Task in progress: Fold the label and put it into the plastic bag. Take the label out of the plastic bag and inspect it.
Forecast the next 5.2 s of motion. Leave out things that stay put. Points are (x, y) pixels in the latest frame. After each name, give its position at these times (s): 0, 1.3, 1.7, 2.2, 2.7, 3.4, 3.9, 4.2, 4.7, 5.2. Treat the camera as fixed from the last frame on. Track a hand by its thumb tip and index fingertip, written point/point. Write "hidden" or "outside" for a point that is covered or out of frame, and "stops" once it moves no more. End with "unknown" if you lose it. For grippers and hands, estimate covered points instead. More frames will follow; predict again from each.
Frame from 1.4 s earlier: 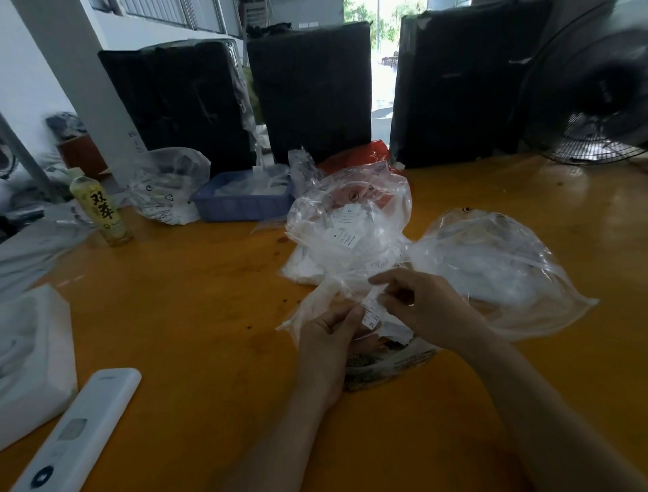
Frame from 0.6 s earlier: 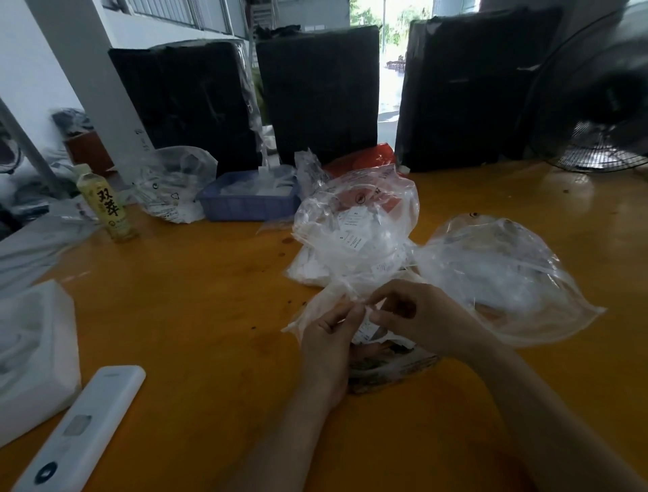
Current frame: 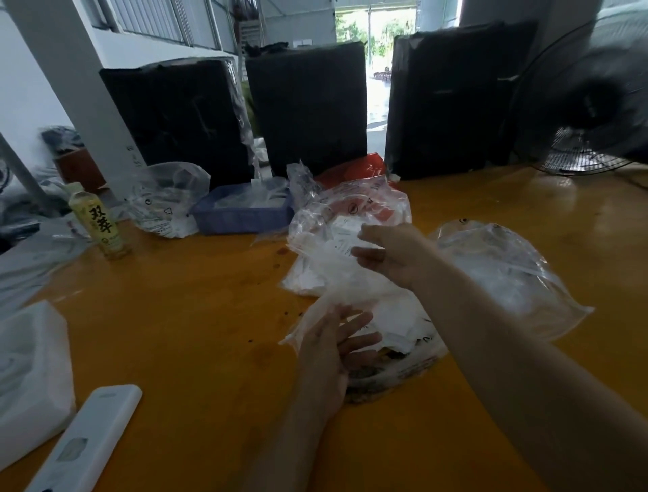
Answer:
white printed label: hidden hidden hidden hidden hidden hidden (401, 284) (393, 283) (381, 294) (379, 304)
small clear plastic bag: hidden hidden hidden (371, 309) (370, 315) (358, 321) stops
left hand: (335, 304)/(356, 306) (340, 312)/(362, 322) (342, 311)/(364, 321) (364, 312)/(372, 318) (362, 316)/(361, 317) (357, 317)/(358, 312) (353, 316)/(355, 308) (361, 322)/(361, 311) (358, 318)/(361, 309) (355, 315)/(354, 307)
right hand: (359, 231)/(366, 232) (481, 290)/(482, 298) (434, 275)/(440, 292) (382, 288)/(379, 314) (381, 298)/(381, 303) (387, 324)/(390, 313) (414, 282)/(413, 277) (405, 282)/(407, 278) (393, 292)/(395, 288) (392, 299)/(394, 295)

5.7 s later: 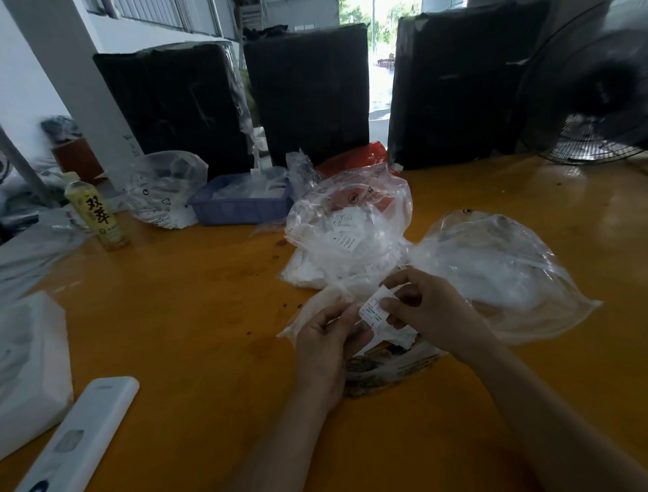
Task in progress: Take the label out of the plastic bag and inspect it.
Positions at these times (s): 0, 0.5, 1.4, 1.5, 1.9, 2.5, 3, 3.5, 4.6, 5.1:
white printed label: (377, 306) (373, 305) (366, 316) (363, 314) (355, 221) hidden hidden hidden hidden hidden
small clear plastic bag: (362, 321) (365, 323) (364, 323) (361, 320) (353, 227) hidden hidden hidden hidden hidden
left hand: (355, 308)/(351, 301) (359, 311)/(355, 304) (359, 308)/(355, 298) (353, 301)/(356, 296) (342, 299)/(357, 299) (344, 302)/(360, 307) (342, 304)/(361, 310) (341, 305)/(360, 311) (341, 304)/(361, 314) (371, 303)/(371, 295)
right hand: (381, 299)/(384, 290) (379, 297)/(386, 287) (366, 309)/(366, 299) (369, 301)/(366, 291) (368, 208)/(363, 215) (478, 285)/(478, 297) (480, 285)/(472, 283) (496, 293)/(492, 300) (469, 252)/(467, 257) (384, 279)/(384, 302)

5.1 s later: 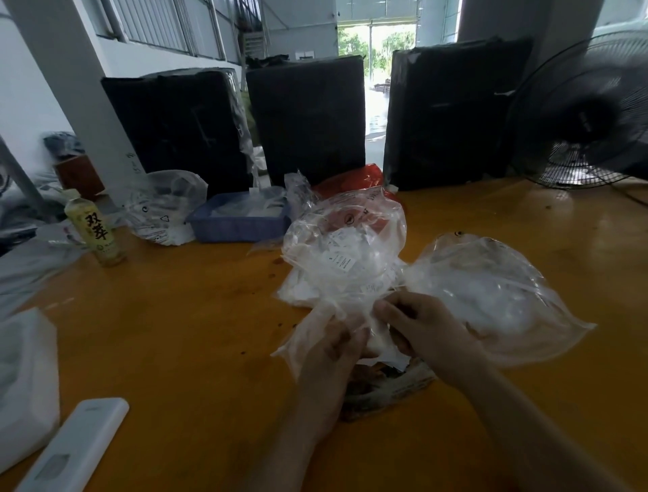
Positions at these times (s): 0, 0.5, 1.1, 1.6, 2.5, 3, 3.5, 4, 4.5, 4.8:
white printed label: hidden hidden hidden hidden (399, 304) (380, 302) (372, 312) (370, 326) (370, 330) (356, 343)
small clear plastic bag: (362, 318) (355, 323) (352, 329) (349, 332) (351, 330) (351, 328) (351, 329) (356, 340) (357, 347) (355, 348)
left hand: (366, 325)/(366, 316) (344, 326)/(355, 327) (348, 336)/(346, 332) (350, 333)/(352, 326) (349, 330)/(352, 324) (348, 329)/(352, 323) (347, 328)/(357, 325) (354, 329)/(363, 330) (355, 328)/(361, 324) (350, 325)/(359, 322)
right hand: (378, 301)/(378, 323) (397, 287)/(397, 306) (479, 290)/(480, 312) (378, 350)/(387, 345) (408, 286)/(411, 293) (393, 301)/(392, 296) (383, 308)/(384, 303) (381, 313)/(378, 311) (379, 315)/(382, 311) (364, 323)/(363, 328)

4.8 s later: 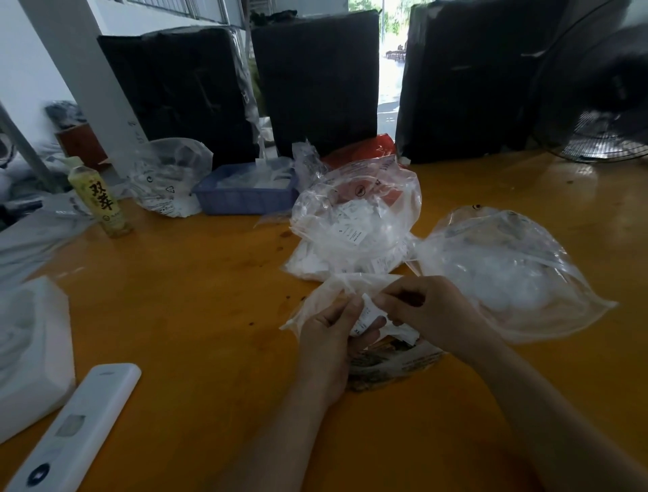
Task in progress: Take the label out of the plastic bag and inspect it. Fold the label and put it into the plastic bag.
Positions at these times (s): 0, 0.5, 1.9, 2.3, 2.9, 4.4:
white printed label: (368, 315) (365, 221) hidden hidden hidden hidden
small clear plastic bag: (366, 321) (362, 228) hidden hidden hidden hidden
small clear plastic bag: hidden hidden (375, 289) (367, 297) (374, 302) (363, 310)
left hand: (361, 298)/(370, 295) (340, 288)/(361, 291) (368, 289)/(377, 284) (380, 298)/(383, 292) (370, 307)/(369, 306) (358, 308)/(363, 303)
right hand: (376, 295)/(374, 301) (384, 208)/(380, 202) (397, 275)/(381, 279) (382, 289)/(365, 287) (385, 289)/(396, 306) (409, 282)/(409, 289)

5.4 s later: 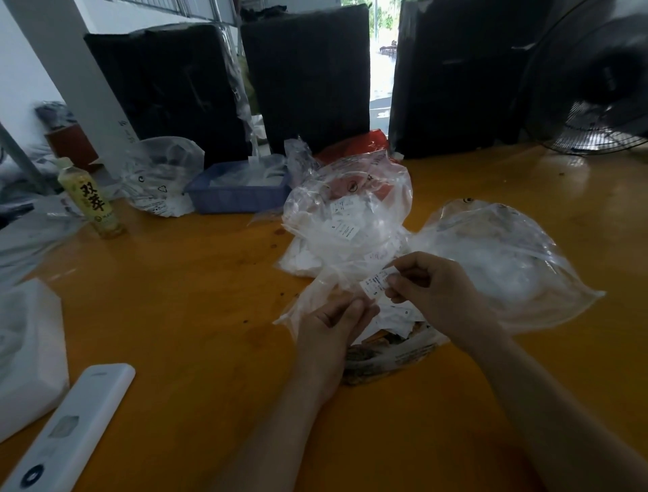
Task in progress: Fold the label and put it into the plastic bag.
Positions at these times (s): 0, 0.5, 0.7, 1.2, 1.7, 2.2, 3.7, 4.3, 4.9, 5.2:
white printed label: (379, 282) (371, 305) (364, 305) (361, 313) (358, 295) (344, 211) (344, 211) hidden hidden hidden
small clear plastic bag: (359, 302) (364, 316) (363, 314) (361, 319) (360, 303) (343, 219) hidden hidden hidden hidden
white printed label: hidden hidden hidden hidden hidden hidden hidden hidden (398, 270) (411, 252)
left hand: (361, 300)/(368, 290) (361, 296)/(370, 288) (355, 293)/(364, 285) (355, 293)/(366, 287) (365, 299)/(357, 283) (356, 300)/(362, 297) (355, 287)/(358, 288) (352, 296)/(358, 290) (349, 294)/(356, 290) (347, 293)/(354, 287)
right hand: (391, 277)/(389, 274) (380, 289)/(378, 285) (373, 289)/(370, 288) (369, 298)/(368, 296) (374, 288)/(371, 279) (362, 209)/(364, 216) (373, 289)/(367, 293) (404, 310)/(404, 310) (407, 277)/(409, 281) (405, 266)/(402, 265)

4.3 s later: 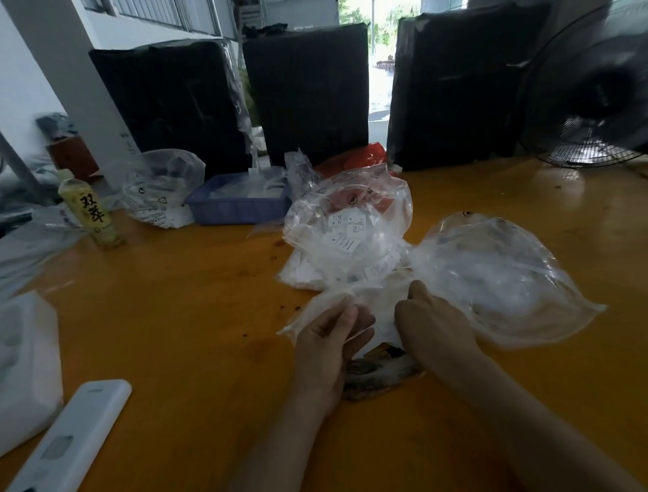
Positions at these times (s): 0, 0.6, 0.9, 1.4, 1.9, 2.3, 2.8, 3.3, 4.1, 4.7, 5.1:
white printed label: hidden (399, 284) (412, 266) (408, 281) (393, 285) (389, 289) (388, 292) (388, 307) (368, 323) (364, 278) (347, 226)
small clear plastic bag: (357, 315) (355, 311) (355, 310) (356, 308) (360, 312) (364, 318) (364, 320) (368, 331) (366, 331) (361, 283) (346, 232)
left hand: (354, 310)/(359, 304) (350, 308)/(357, 304) (348, 307)/(355, 301) (354, 311)/(355, 302) (369, 313)/(369, 301) (369, 311)/(373, 306) (369, 313)/(373, 305) (361, 311)/(372, 308) (360, 306)/(363, 299) (341, 297)/(362, 298) (339, 300)/(360, 303)
right hand: (405, 324)/(405, 324) (409, 291)/(410, 295) (406, 280)/(403, 278) (397, 286)/(397, 283) (390, 284)/(392, 281) (387, 288)/(387, 286) (387, 287)/(388, 284) (391, 292)/(386, 295) (377, 301)/(378, 299) (377, 264)/(377, 265) (389, 246)/(382, 248)

